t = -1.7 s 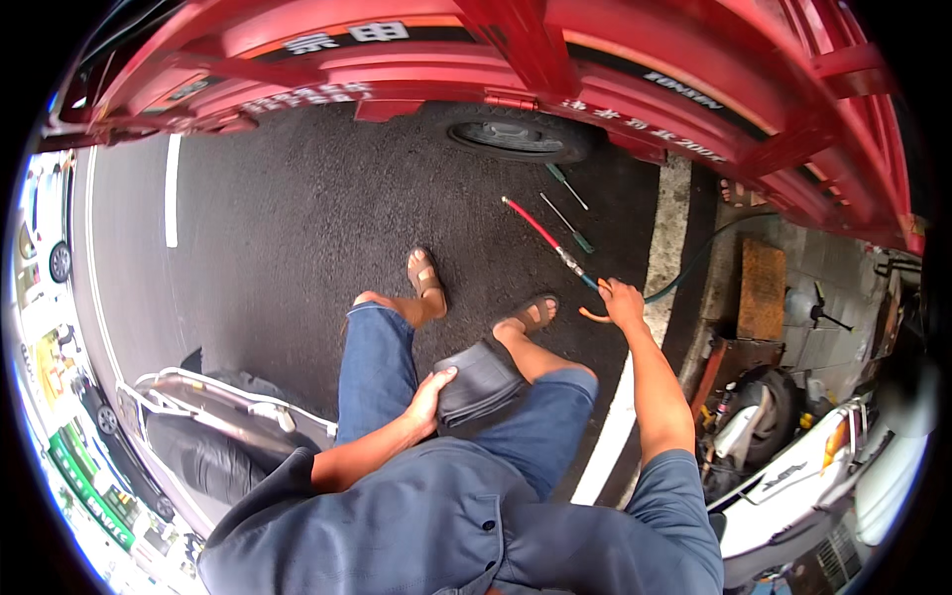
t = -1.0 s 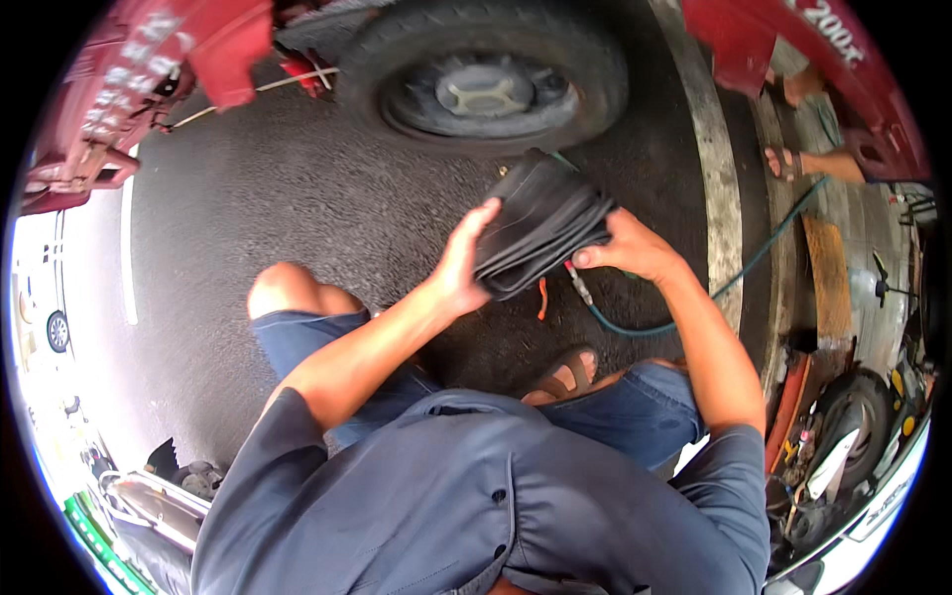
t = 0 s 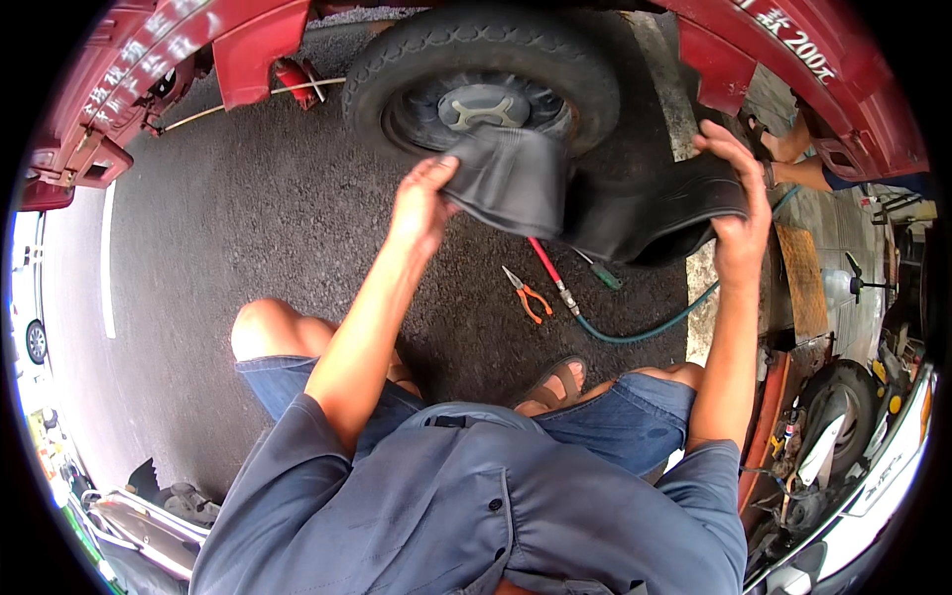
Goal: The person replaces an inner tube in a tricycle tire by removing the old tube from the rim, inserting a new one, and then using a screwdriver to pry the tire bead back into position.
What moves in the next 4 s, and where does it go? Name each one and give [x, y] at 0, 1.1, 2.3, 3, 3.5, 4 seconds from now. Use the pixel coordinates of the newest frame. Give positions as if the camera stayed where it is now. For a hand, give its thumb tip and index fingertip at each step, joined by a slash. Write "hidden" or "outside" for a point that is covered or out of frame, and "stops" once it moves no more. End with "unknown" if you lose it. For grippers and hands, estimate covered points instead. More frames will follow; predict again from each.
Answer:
flat new black inner tube: [595, 205] [682, 193] [680, 291] stops
left hand: [451, 159]/[459, 156] [614, 276]/[615, 259] [315, 70]/[319, 76] [346, 90]/[372, 102] [335, 99]/[357, 99] [433, 188]/[431, 170]
right hand: [714, 208]/[712, 141] [752, 216]/[727, 203] [656, 106]/[639, 104] [532, 170]/[544, 162] [461, 182]/[470, 158] [464, 190]/[469, 180]

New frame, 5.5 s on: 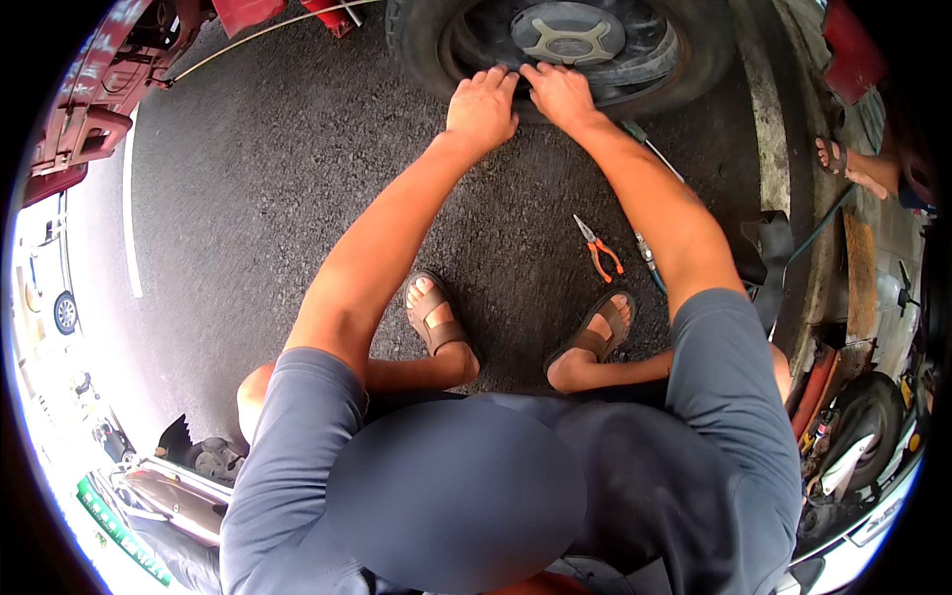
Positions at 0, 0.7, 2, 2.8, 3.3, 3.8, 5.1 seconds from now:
worn dark grey inner tube: hidden hidden hidden [542, 102] [558, 159] [569, 186] [566, 134]
black tricycle tire on grey rim: [562, 37] [566, 25] [560, 23] [565, 24] [542, 17] [560, 14] [499, 11]
left hand: [515, 113]/[513, 73] [509, 86]/[508, 83] [512, 101]/[515, 93] [525, 106]/[529, 98] [530, 158]/[556, 124] [522, 196]/[515, 176] outside
right hand: [538, 84]/[531, 76] [604, 194]/[614, 185] [530, 98]/[534, 94] [535, 113]/[548, 95] [564, 194]/[589, 165] [465, 45]/[491, 54] [635, 29]/[638, 28]

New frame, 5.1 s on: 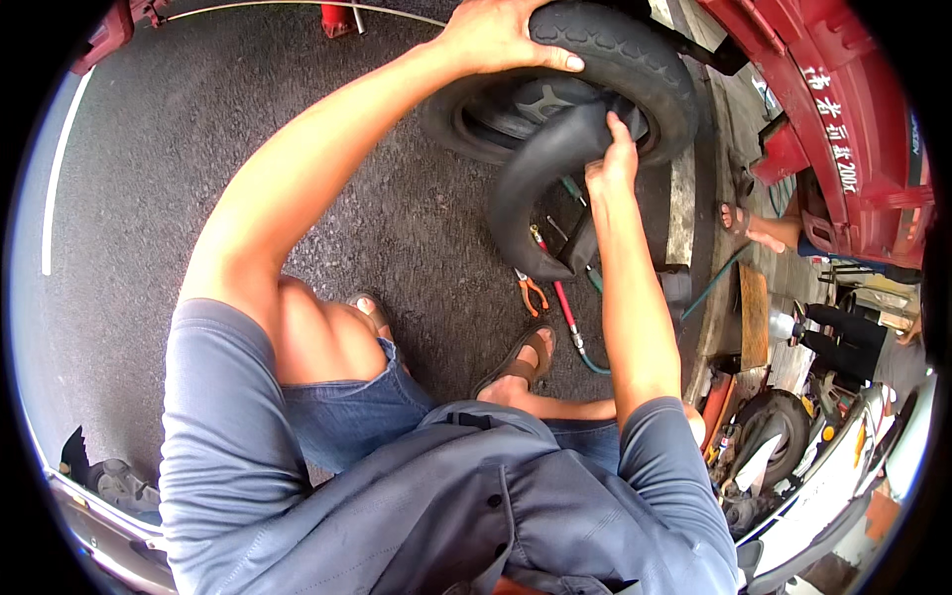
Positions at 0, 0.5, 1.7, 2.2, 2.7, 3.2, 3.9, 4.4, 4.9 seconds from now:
worn dark grey inner tube: [528, 186] [483, 284] [643, 330] stops
black tricycle tire on grey rim: [562, 86] [550, 97] [561, 94] [537, 95] [548, 101] stops
left hand: [574, 66]/outside [578, 72]/outside [417, 100]/[438, 97] [420, 151]/[424, 150] [485, 144]/[465, 166] [491, 172]/[473, 174] stops
right hand: [615, 113]/[612, 110] [561, 320]/[568, 310] [605, 214]/[608, 186] [509, 188]/[514, 175] [511, 190]/[517, 180] [513, 165]/[532, 167] [484, 162]/[496, 165] [545, 194]/[553, 193] [584, 241]/[589, 240]

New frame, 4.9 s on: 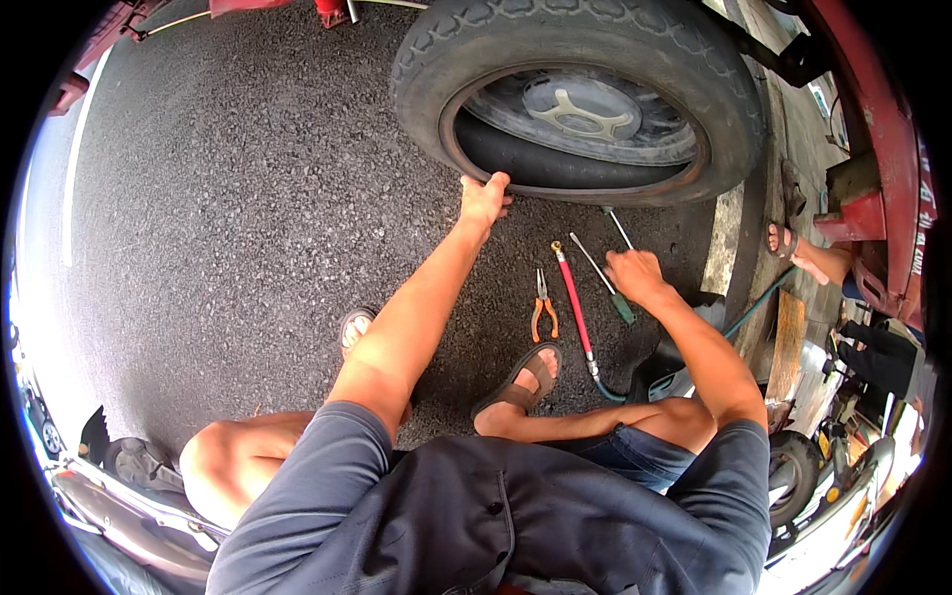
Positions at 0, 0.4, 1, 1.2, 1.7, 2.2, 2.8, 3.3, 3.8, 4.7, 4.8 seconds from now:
right hand: [608, 262]/[614, 261] [502, 169]/[528, 156] [511, 164]/[515, 159] [514, 162]/[523, 166] [529, 168]/[521, 159] [498, 160]/[487, 149] [538, 163]/[532, 169] [548, 167]/[560, 167] [490, 166]/[517, 172] [668, 244]/[660, 240] [701, 213]/[689, 211]

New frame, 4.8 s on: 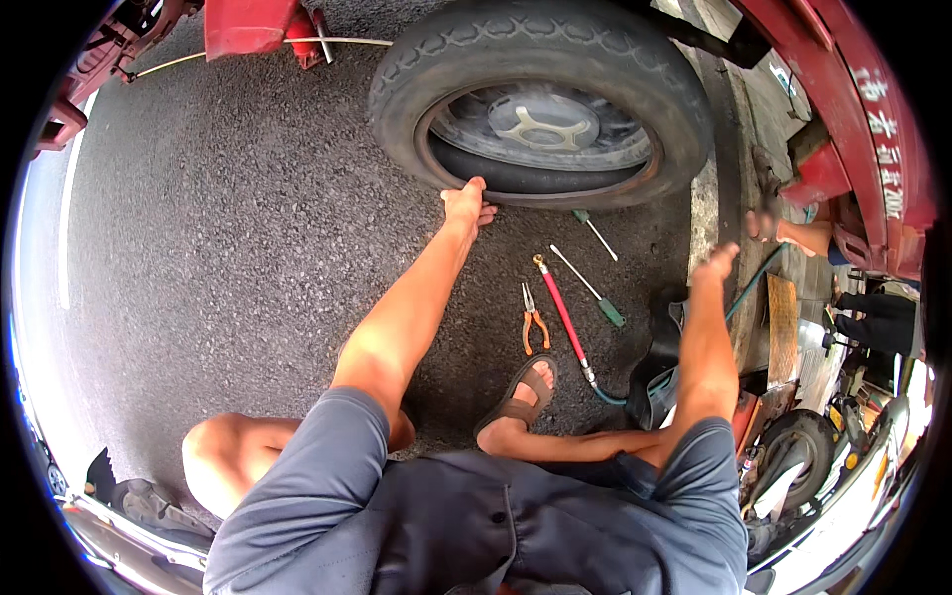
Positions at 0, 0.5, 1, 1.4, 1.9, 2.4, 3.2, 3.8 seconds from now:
black tricycle tire on grey rim: [540, 104] [523, 103] [518, 104] [529, 96] [534, 115] [530, 113] [544, 123] [541, 118]
left hand: [479, 184]/[472, 191] [468, 174]/[465, 178] [477, 186]/[478, 191] [474, 204]/[474, 207] [477, 195]/[478, 197] [482, 200]/[480, 204] stops
right hand: [671, 207]/[660, 208] [672, 203]/[647, 198] [655, 194]/[633, 194] [556, 202]/[561, 190] [542, 210]/[557, 203] [525, 195]/[534, 197] [487, 187]/[505, 188] [501, 179]/[510, 182]

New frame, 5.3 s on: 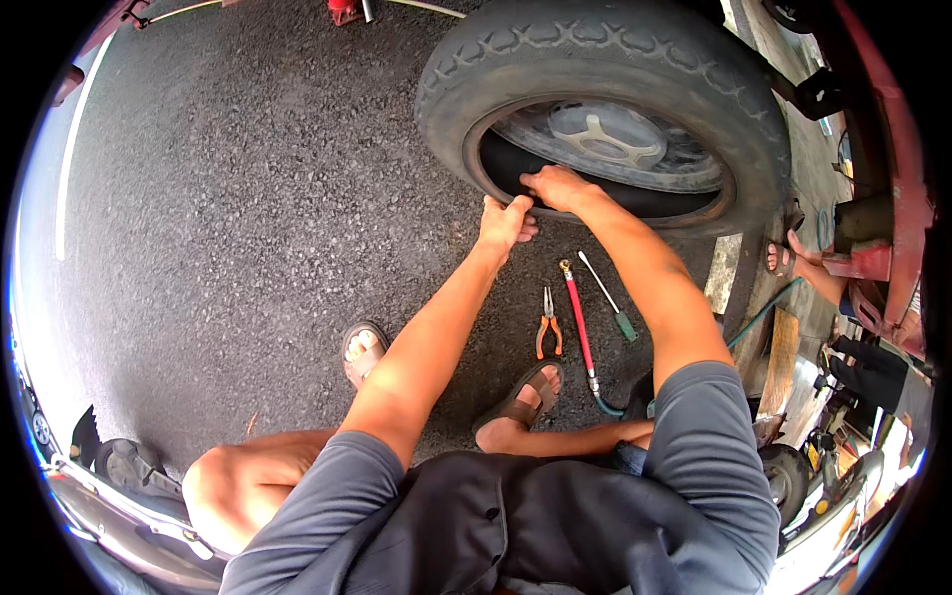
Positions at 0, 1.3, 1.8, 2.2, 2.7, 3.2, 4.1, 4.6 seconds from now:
black tricycle tire on grey rim: [602, 119] [608, 124] [595, 126] [609, 117] [601, 112] [576, 118] [612, 127] [634, 133]
left hand: [528, 200]/[513, 203] [531, 199]/[514, 199] [532, 197]/[520, 200] [532, 190]/[527, 198] [522, 192]/[518, 201] [520, 189]/[516, 196] [438, 15]/[426, 20] outside
right hand: [535, 193]/[530, 187] [522, 184]/[548, 188] [527, 181]/[534, 179] [607, 303]/[611, 297] [511, 171]/[516, 171] [552, 263]/[562, 269] [587, 90]/[546, 76] [553, 82]/[520, 60]

